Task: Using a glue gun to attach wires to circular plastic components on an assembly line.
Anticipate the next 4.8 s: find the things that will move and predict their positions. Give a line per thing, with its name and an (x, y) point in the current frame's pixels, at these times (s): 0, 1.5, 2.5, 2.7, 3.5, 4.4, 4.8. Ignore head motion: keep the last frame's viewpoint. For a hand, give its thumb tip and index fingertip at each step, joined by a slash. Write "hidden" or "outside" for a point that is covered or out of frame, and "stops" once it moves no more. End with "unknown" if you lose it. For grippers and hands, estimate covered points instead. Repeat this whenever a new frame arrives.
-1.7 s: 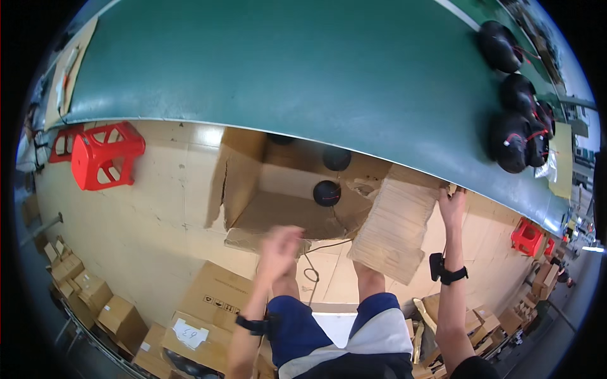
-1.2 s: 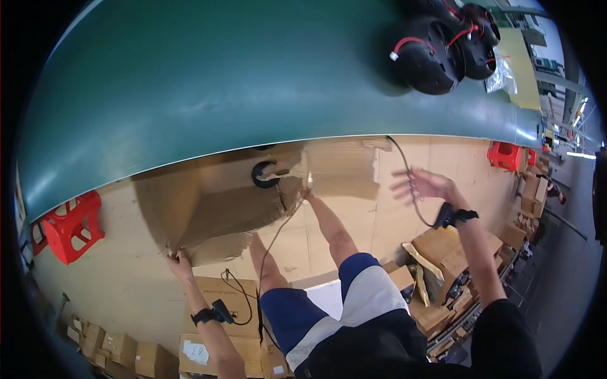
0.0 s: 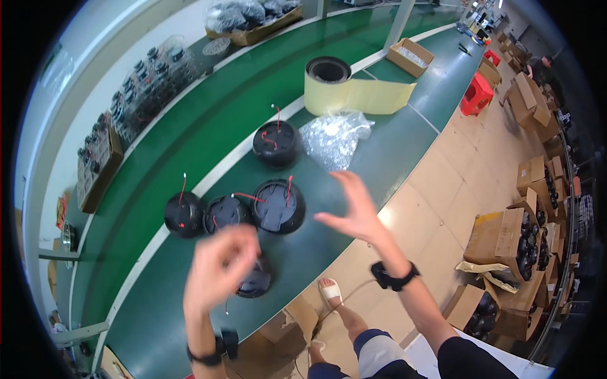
black round plastic housing: (278, 206) (266, 366) (253, 333) (258, 334) stops
black round plastic housing: (276, 144) (279, 364) (265, 306) (254, 323) hidden hidden hidden
empty cardboard box: hidden (422, 233) (422, 233) (422, 233) (422, 233) (439, 231) (355, 242)
left hand: (253, 252)/(254, 242) (268, 371)/(249, 358) (267, 331)/(255, 325) (264, 351)/(258, 344) outside (397, 252)/(386, 241) (308, 312)/(304, 310)
right hand: (322, 216)/(334, 174) (291, 375)/(281, 345) (270, 310)/(265, 299) (272, 338)/(272, 334) (372, 378)/(370, 373) (446, 273)/(446, 273) (402, 262)/(400, 253)

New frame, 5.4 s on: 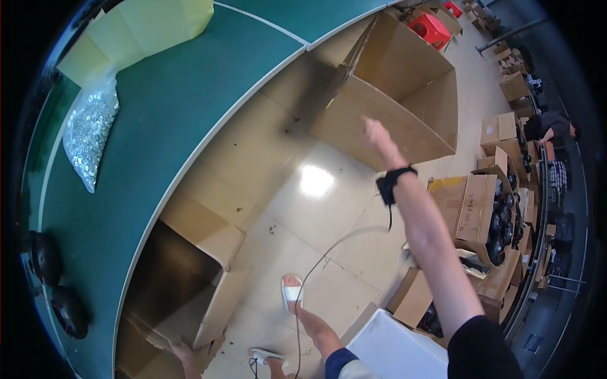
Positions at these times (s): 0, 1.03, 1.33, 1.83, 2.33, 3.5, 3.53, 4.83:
empty cardboard box: (180, 280) (185, 276) (182, 296) (182, 332) (182, 332) (182, 332) (182, 332) hidden
large empty cardboard box: (394, 95) (309, 186) (231, 209) outside outside hidden hidden hidden
left hand: (181, 339)/(171, 336) (182, 344)/(170, 337) (190, 328)/(184, 325) outside outside unknown
right hand: (360, 132)/(366, 111) (375, 254)/(364, 253) (330, 210)/(313, 207) outside outside unknown

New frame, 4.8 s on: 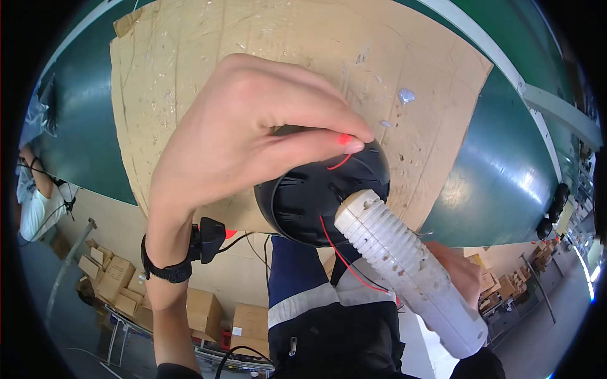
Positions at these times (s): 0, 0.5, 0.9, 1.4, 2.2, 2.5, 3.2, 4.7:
white hot glue gun: (410, 270) (412, 270) (409, 272) (413, 272) (423, 271) (415, 270) (422, 268) (446, 285)
black round plastic housing: (322, 185) (314, 181) (313, 184) (311, 184) (315, 178) (316, 179) (314, 178) (339, 177)
left hand: (335, 145)/(357, 130) (339, 137)/(361, 125) (342, 135)/(359, 126) (336, 135)/(351, 124) (289, 222)/(286, 207) (296, 220)/(295, 208) (286, 211)/(291, 200) (333, 275)/(339, 265)

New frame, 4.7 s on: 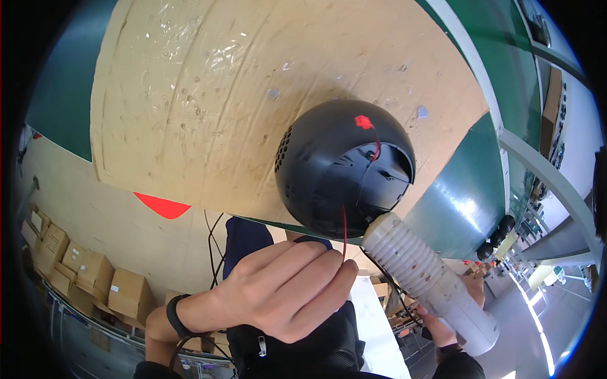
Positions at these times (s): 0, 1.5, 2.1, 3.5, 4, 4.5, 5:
white hot glue gun: (432, 282) (428, 294) (438, 299) (429, 290) (427, 288) (467, 295) (408, 164)
black round plastic housing: (344, 169) (369, 156) (377, 164) (366, 161) (363, 161) (349, 149) (239, 166)
left hand: (334, 270)/(351, 259) (336, 203)/(356, 179) (358, 171)/(369, 135) (319, 232)/(325, 118) (318, 231)/(327, 113) (324, 215)/(374, 118) (256, 258)/(182, 129)
right hand: (386, 287)/(397, 264) (413, 314)/(427, 296) (428, 314)/(458, 290) (399, 291)/(435, 259) (406, 310)/(438, 277) (437, 305)/(445, 290) (364, 183)/(393, 173)

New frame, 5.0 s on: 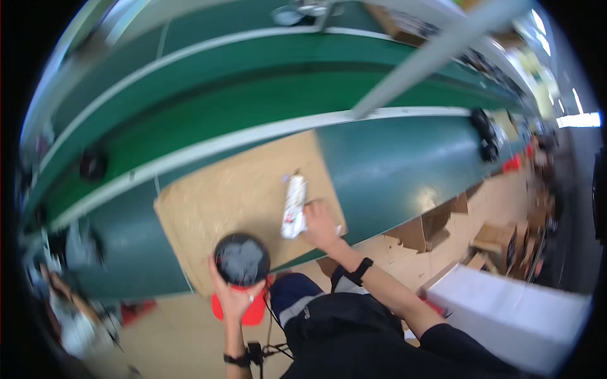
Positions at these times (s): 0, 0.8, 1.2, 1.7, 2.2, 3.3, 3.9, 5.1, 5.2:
white hot glue gun: (295, 206) (291, 201) (291, 201) (291, 201) (290, 211) (370, 198) (362, 218) (369, 224) (366, 223)
black round plastic housing: (241, 260) (406, 152) (470, 138) (470, 138) (470, 138) (470, 138) hidden hidden hidden
black round plastic housing: (92, 165) (92, 165) (92, 165) (92, 165) (92, 165) (309, 200) (305, 201) (306, 213) (303, 212)
left hand: (262, 283)/(213, 256) (428, 171)/(420, 144) (429, 202)/(424, 203) (217, 251)/(223, 260) (118, 193)/(100, 197) (315, 226)/(281, 195) (305, 205)/(308, 198) (323, 172)/(321, 176) (313, 177)/(314, 177)
right hand: (305, 226)/(307, 211) (430, 256)/(427, 253) (432, 233)/(430, 231) (335, 228)/(331, 213) (314, 238)/(308, 212) (371, 229)/(365, 221) (376, 246)/(371, 240) (387, 252)/(388, 241) (384, 250)/(384, 240)

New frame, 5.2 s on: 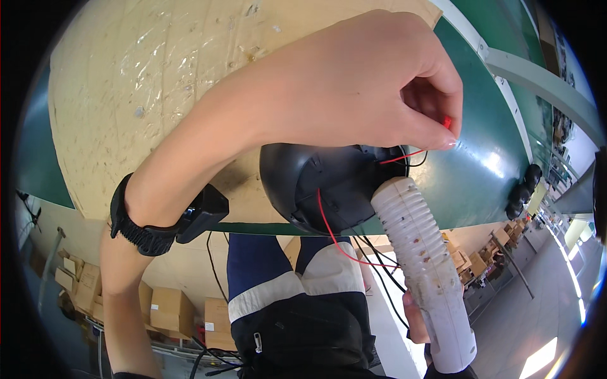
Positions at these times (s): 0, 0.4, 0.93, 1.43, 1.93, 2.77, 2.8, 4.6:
white hot glue gun: (425, 271) (425, 271) (425, 274) (425, 277) (427, 285) (441, 274) (441, 270) (410, 282)
black round plastic housing: (334, 171) (331, 171) (340, 155) (340, 157) (346, 167) (337, 160) stops
left hand: (486, 150)/(467, 140) (474, 148)/(452, 137) (318, 208)/(346, 207) (325, 184)/(356, 185) (372, 131)/(399, 123) (288, 218)/(328, 184) (286, 240)/(326, 223) (315, 294)/(329, 297)
right hand: (400, 299)/(407, 276) (400, 296)/(407, 279) (398, 300)/(407, 276) (400, 307)/(405, 277) (396, 308)/(405, 287) (398, 293)/(410, 264) (403, 295)/(411, 265) (385, 273)/(390, 246)

